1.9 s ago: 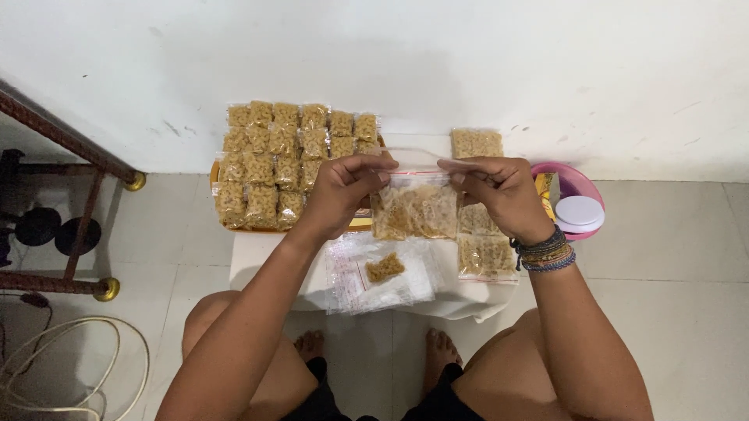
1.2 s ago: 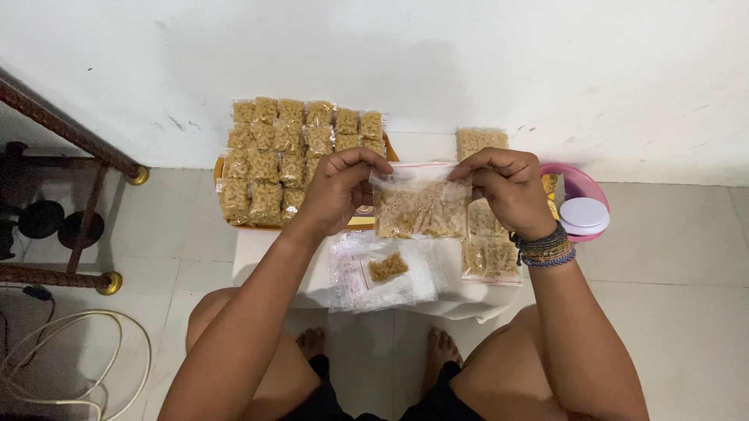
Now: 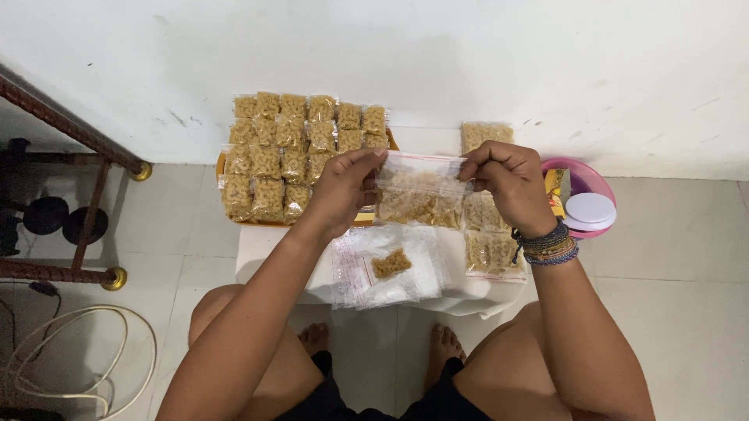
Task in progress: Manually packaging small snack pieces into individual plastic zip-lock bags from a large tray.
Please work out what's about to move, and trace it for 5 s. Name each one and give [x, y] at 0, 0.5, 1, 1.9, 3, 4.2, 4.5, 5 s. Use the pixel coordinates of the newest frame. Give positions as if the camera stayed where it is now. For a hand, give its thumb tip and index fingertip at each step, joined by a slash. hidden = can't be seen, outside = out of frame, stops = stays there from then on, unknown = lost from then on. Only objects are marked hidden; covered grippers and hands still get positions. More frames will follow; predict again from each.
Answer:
clear zip-lock bag of snack packets: [423, 191] [417, 182] [422, 174] [394, 157] [397, 173] [395, 171] [397, 173] [400, 165]
left hand: [378, 154]/[389, 157] [393, 173]/[393, 168] [403, 194]/[423, 188] [380, 153]/[370, 169] [394, 177]/[385, 164] [393, 175]/[380, 167] [398, 174]/[386, 166] [388, 174]/[380, 160]
right hand: [481, 167]/[468, 171] [480, 163]/[466, 170] [448, 145]/[436, 167] [429, 155]/[428, 160] [417, 158]/[437, 176] [421, 152]/[433, 167] [415, 155]/[437, 176] [420, 163]/[441, 179]

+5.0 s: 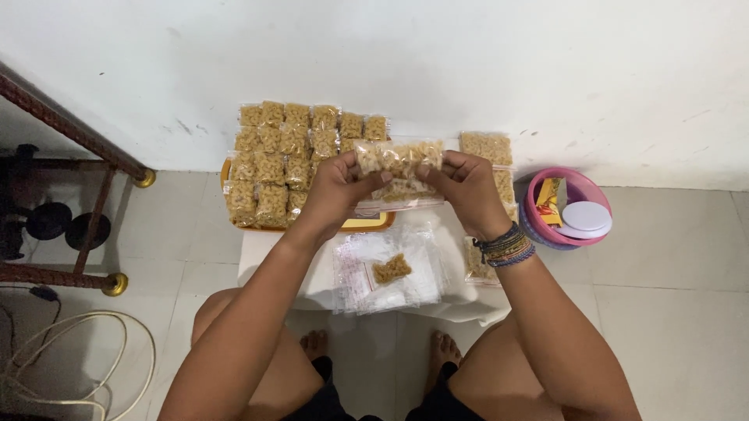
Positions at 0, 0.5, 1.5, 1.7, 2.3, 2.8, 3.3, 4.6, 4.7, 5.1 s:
clear zip-lock bag of snack packets: [399, 171] [408, 168] [429, 175] [463, 155] [491, 171] [490, 177] [488, 179] [488, 184] stops
left hand: [387, 180]/[380, 167] [392, 177]/[390, 169] [403, 185]/[401, 170] [391, 166]/[385, 144] [385, 170]/[380, 151] [387, 172]/[382, 154] [387, 176]/[381, 154] [387, 178]/[381, 156] [386, 178]/[380, 157] [381, 175]/[377, 154]
right hand: [418, 170]/[439, 184] [436, 174]/[442, 161] [457, 180]/[461, 168] [487, 157]/[500, 153] [516, 172]/[518, 168] [510, 172]/[513, 174] [511, 173]/[509, 174] [510, 181]/[515, 173] stops

